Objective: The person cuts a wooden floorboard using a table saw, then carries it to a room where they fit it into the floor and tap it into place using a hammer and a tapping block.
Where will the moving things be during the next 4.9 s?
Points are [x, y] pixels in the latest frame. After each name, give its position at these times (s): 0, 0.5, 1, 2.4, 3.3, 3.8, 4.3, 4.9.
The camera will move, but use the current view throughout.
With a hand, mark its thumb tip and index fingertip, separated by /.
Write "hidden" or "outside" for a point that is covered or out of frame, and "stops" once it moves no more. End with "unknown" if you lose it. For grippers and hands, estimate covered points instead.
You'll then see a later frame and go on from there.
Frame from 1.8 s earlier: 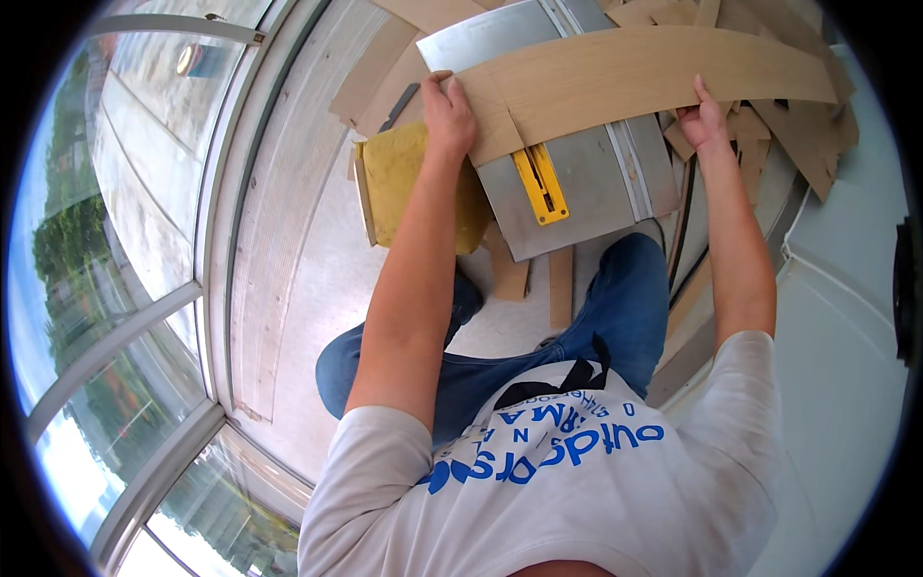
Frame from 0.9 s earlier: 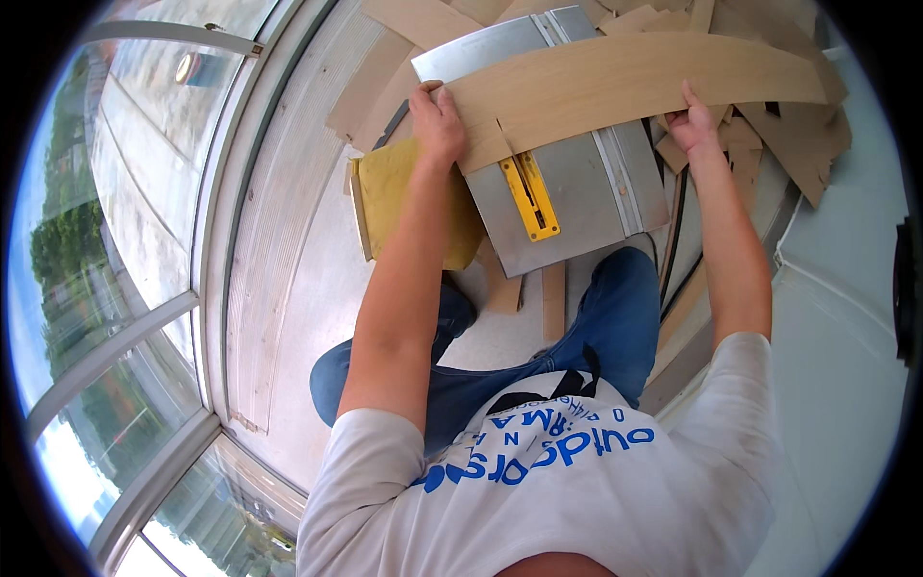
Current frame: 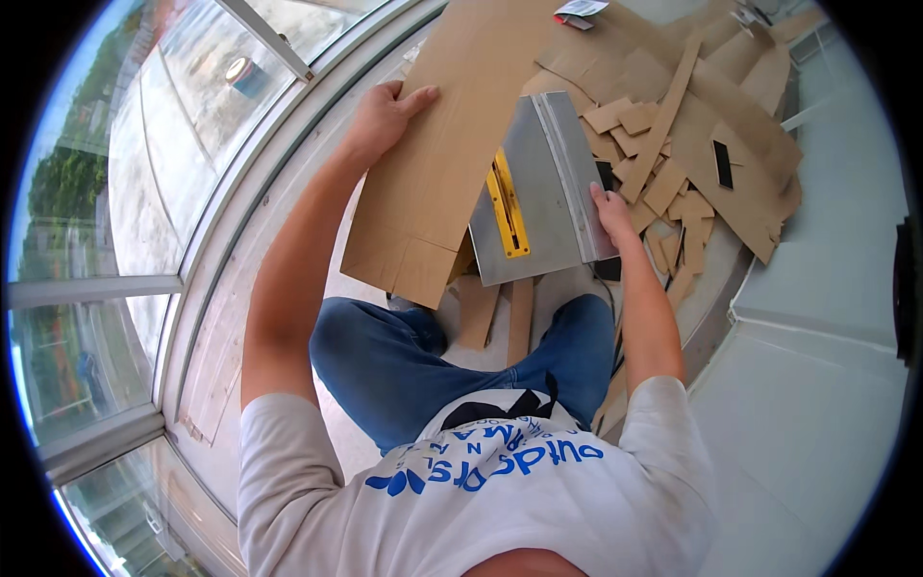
light wooden floorboard: [454, 123] [440, 118] [539, 69] [556, 118] [555, 108] [547, 92] [553, 108] [553, 112]
small table saw with yellow insert: [534, 188] [569, 212] [562, 223] stops
left hand: [439, 90]/[428, 103] [429, 91]/[406, 92] [530, 55]/[513, 59] [546, 77]/[522, 71] [544, 83]/[520, 81] [542, 86]/[517, 87] [538, 82]/[508, 78] [540, 80]/[516, 73]
right hand: [591, 184]/[597, 200] [623, 244]/[616, 256] [623, 259]/[621, 271] [603, 166]/[613, 151] stops

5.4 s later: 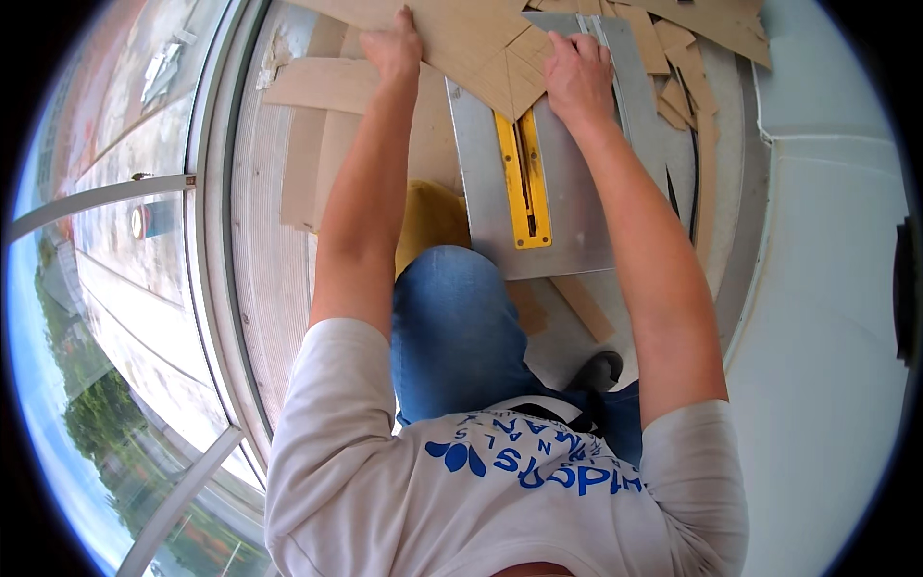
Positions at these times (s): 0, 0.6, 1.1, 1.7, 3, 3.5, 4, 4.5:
light wooden floorboard: [433, 20] [421, 17] [398, 8] [417, 21] [409, 28] [403, 33] stops
left hand: [403, 11]/[383, 32] [401, 14]/[384, 34] [409, 16]/[387, 38] [410, 16]/[386, 41] [399, 33]/[374, 57] [401, 34]/[382, 59] [399, 38]/[374, 62] [399, 42]/[374, 67]
right hand: [554, 56]/[553, 34] [553, 58]/[548, 36] [558, 66]/[553, 40] [559, 69]/[557, 45] [555, 81]/[552, 54] [556, 81]/[549, 57] [555, 87]/[551, 60] [559, 92]/[555, 63]

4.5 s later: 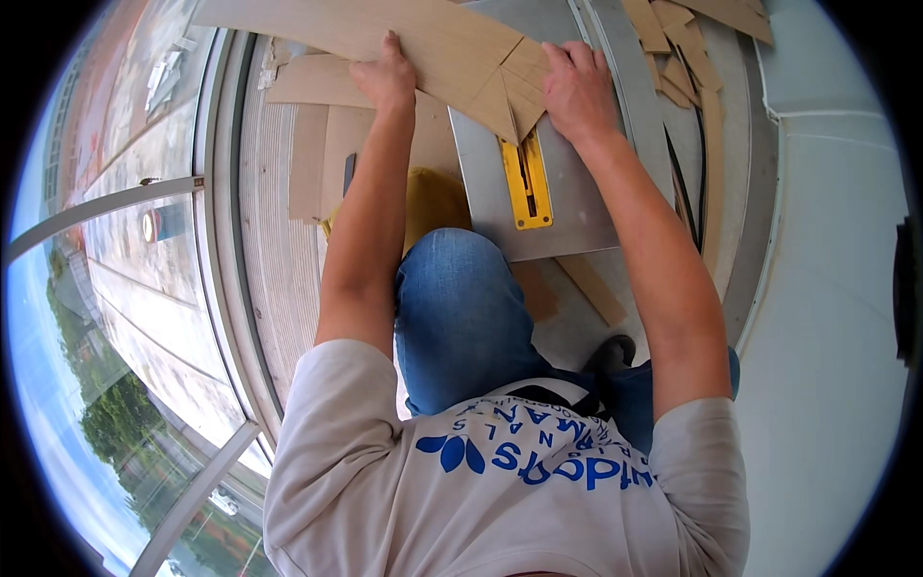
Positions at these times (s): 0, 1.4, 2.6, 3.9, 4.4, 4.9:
light wooden floorboard: [395, 29] [394, 45] [395, 54] [370, 62] [295, 115] hidden
left hand: [392, 34]/[370, 60] [390, 51]/[378, 67] [388, 61]/[377, 80] [376, 74]/[383, 88] [322, 182]/[317, 189] unknown
right hand: [554, 73]/[547, 45] [554, 92]/[548, 66] [555, 100]/[550, 77] outside [609, 25]/[594, 42] unknown

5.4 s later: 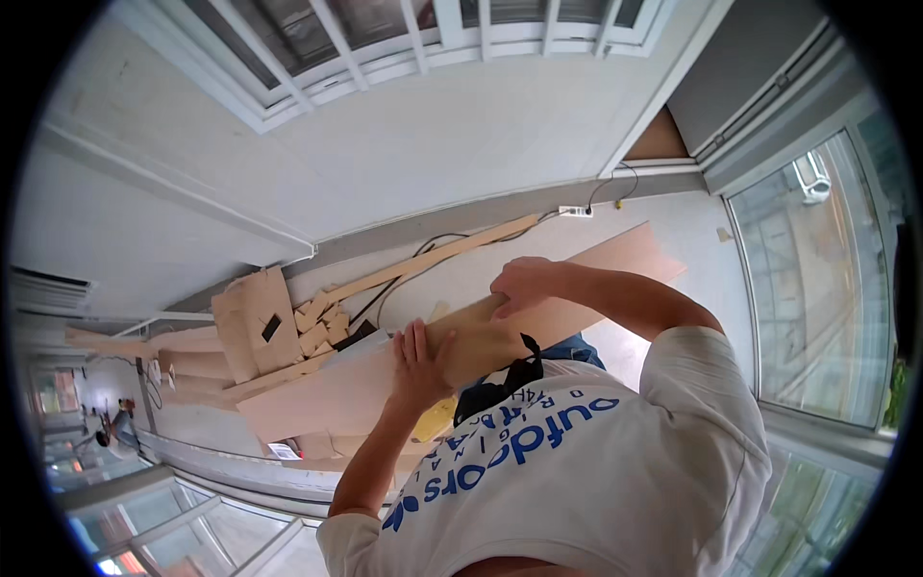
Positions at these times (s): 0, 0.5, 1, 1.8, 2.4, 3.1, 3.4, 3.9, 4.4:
light wooden floorboard: [469, 339] [609, 279] [633, 190] [660, 151] [624, 80] [562, 17] [531, 1] outside outside
left hand: [454, 382]/[452, 332] [556, 311]/[577, 268] [624, 229]/[608, 187] [683, 174]/[645, 159] [656, 90]/[636, 100] [595, 23]/[577, 33] [559, 3]/[541, 12] outside outside
right hand: [497, 320]/[507, 298] [787, 246]/[795, 234] unknown

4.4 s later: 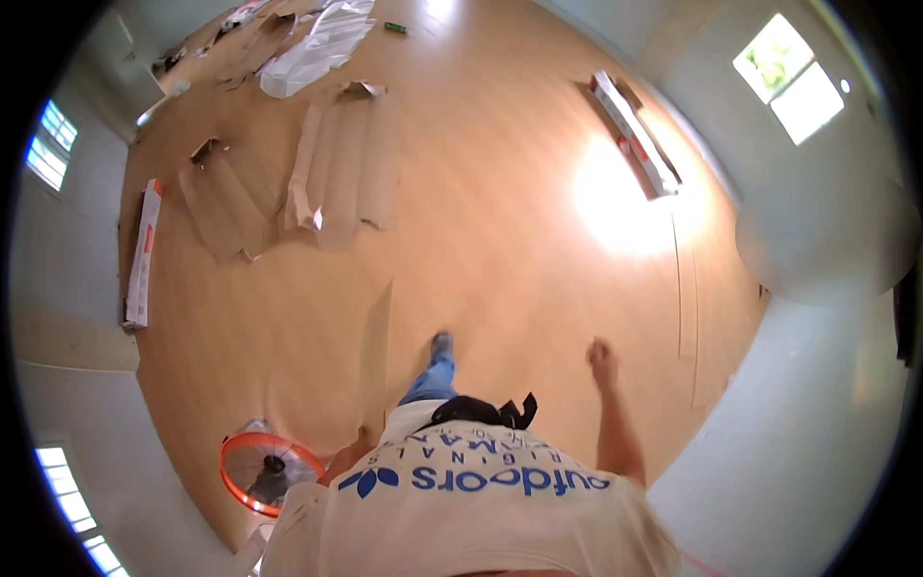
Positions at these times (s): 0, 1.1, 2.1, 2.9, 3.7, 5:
light wooden floorboard: [372, 382] hidden [425, 23] outside outside outside
right hand: [595, 350]/[590, 353] [576, 119]/[578, 123] [517, 3]/[519, 8] outside outside outside

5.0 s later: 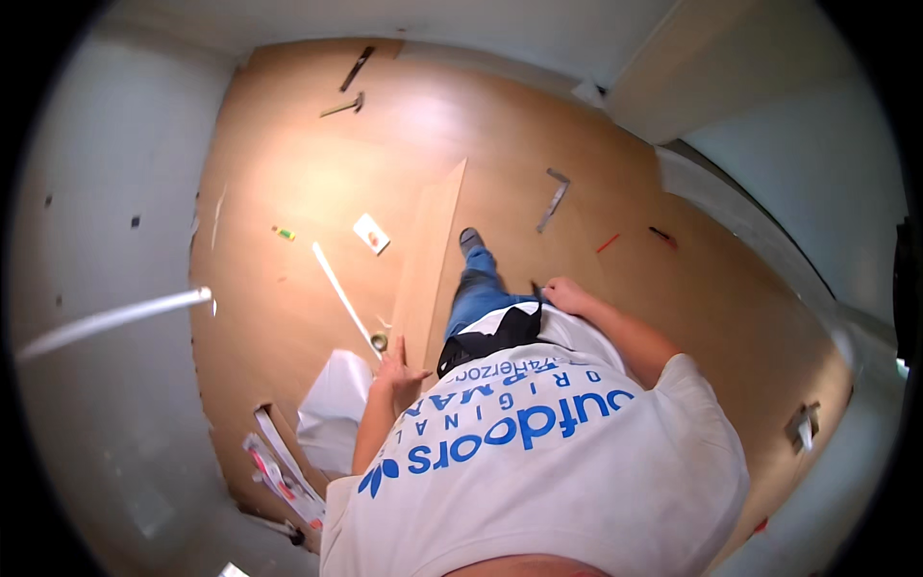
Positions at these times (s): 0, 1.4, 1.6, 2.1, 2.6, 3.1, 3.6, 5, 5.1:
light wooden floorboard: [418, 296] [477, 77] [482, 78] [487, 80] [496, 79] [502, 76] [501, 77] [489, 90] [485, 96]
left hand: [426, 375]/[395, 333] [452, 84]/[477, 69] [463, 82]/[479, 69] [462, 89]/[484, 74] [475, 88]/[497, 73] [484, 86]/[507, 71] [489, 89]/[505, 69] [415, 64]/[406, 55] [405, 65]/[394, 58]
right hand: [542, 294]/[545, 296] [551, 163]/[553, 159] [551, 125]/[554, 122] [585, 107]/[598, 119] [595, 103]/[608, 107] [543, 105]/[552, 102] [544, 107]/[548, 105] [547, 113]/[551, 118] [546, 114]/[550, 119]

